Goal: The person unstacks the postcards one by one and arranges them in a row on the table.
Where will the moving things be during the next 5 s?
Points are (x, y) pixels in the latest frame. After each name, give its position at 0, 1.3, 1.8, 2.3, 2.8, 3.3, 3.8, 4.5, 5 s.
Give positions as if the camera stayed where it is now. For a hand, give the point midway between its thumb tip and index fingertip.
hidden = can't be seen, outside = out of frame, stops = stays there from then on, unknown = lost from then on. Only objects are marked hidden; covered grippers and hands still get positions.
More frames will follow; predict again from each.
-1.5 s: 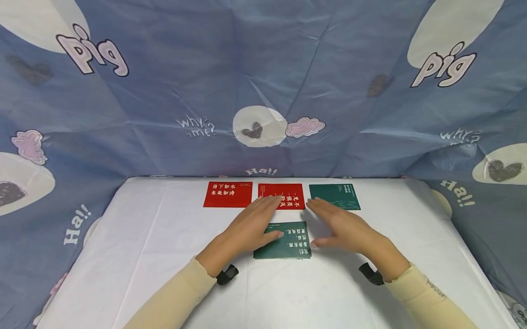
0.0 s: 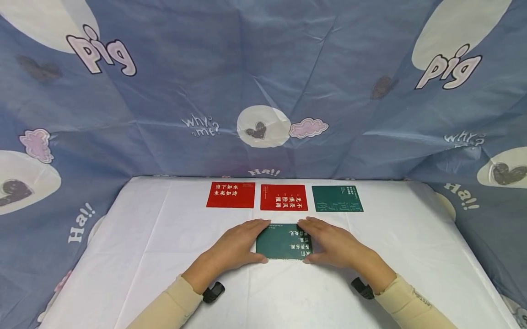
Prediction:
green postcard with small white text: (285, 241) (289, 238) (304, 237) (324, 235) (339, 230) (345, 231) stops
left hand: (263, 240) (270, 238) (284, 236) (303, 233) (316, 230) (326, 230) stops
right hand: (296, 241) (301, 237) (315, 236) (332, 233) (345, 230) (351, 231) stops

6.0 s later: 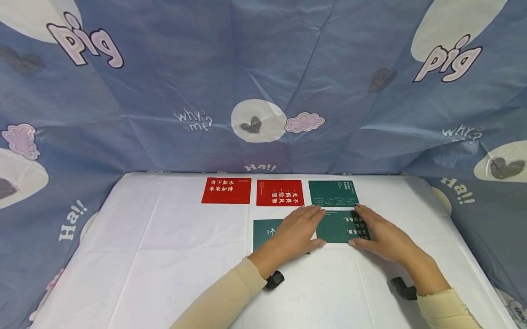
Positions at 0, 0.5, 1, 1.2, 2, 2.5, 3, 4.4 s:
green postcard with four large white characters: (281, 237) (281, 237) (281, 237) (281, 237) (282, 238) (281, 238) (276, 234) (237, 228)
left hand: (318, 226) (294, 231) (271, 237) (267, 238) (267, 239) (266, 238) (261, 236) (222, 229)
right hand: (346, 224) (330, 226) (300, 236) (294, 238) (289, 239) (289, 238) (285, 235) (246, 229)

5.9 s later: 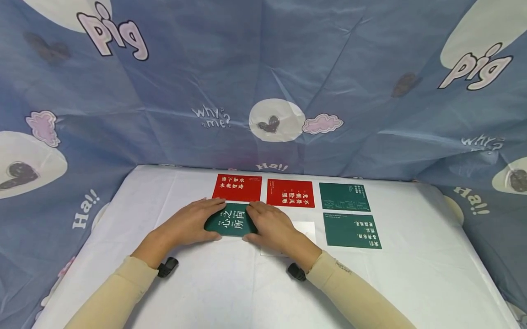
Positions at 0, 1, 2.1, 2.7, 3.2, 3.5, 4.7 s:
left hand: (218, 220) (217, 219) (250, 231) (270, 240) (271, 236) stops
right hand: (240, 222) (241, 223) (280, 238) (298, 243) (299, 239) stops

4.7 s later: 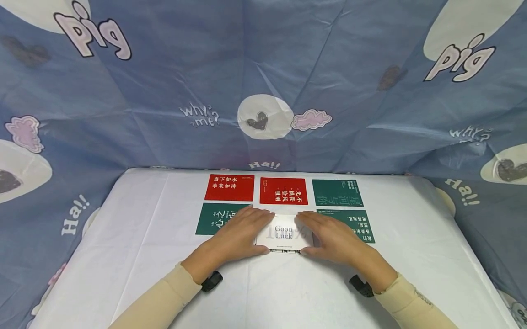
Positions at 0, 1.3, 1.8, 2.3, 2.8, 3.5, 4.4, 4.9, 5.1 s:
white Good Luck postcard: (283, 232) (236, 253) (216, 263) (209, 266) (213, 261) stops
left hand: (265, 232) (216, 253) (196, 264) (190, 266) (193, 263) (196, 262) (254, 272) (262, 275) (263, 272)
right hand: (294, 233) (247, 255) (227, 266) (220, 270) (222, 267) (226, 265) (267, 271) (279, 271) (281, 268)

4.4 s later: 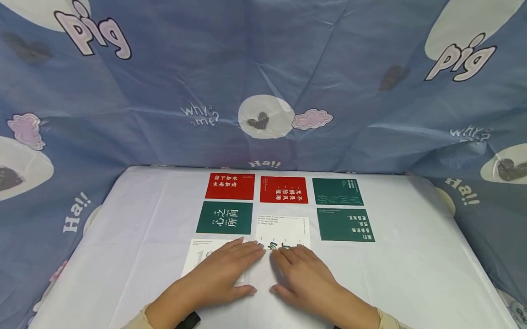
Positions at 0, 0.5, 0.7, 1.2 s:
right hand: (267, 269) (279, 270) (281, 267) (284, 264)

